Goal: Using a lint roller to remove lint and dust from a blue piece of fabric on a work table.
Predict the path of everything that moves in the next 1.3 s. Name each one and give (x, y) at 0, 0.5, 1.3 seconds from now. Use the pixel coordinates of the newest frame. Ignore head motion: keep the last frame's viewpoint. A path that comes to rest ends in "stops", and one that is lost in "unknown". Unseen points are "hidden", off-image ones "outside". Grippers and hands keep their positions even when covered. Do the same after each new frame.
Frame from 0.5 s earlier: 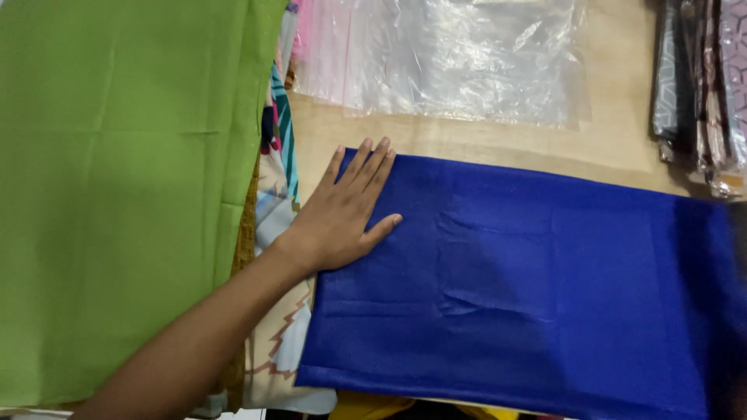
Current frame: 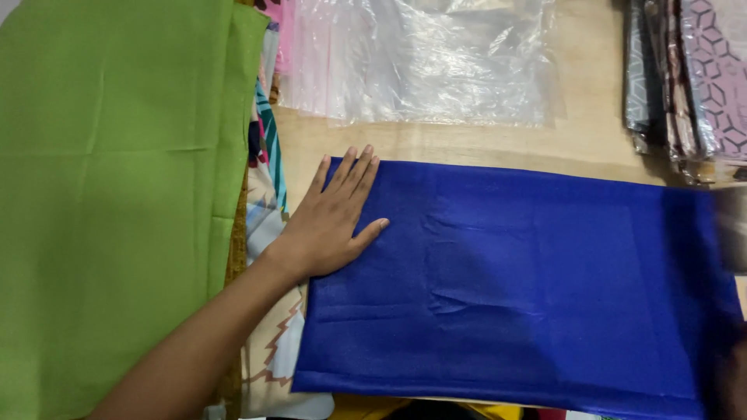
lint roller with white handle: hidden (697, 256) (734, 253)

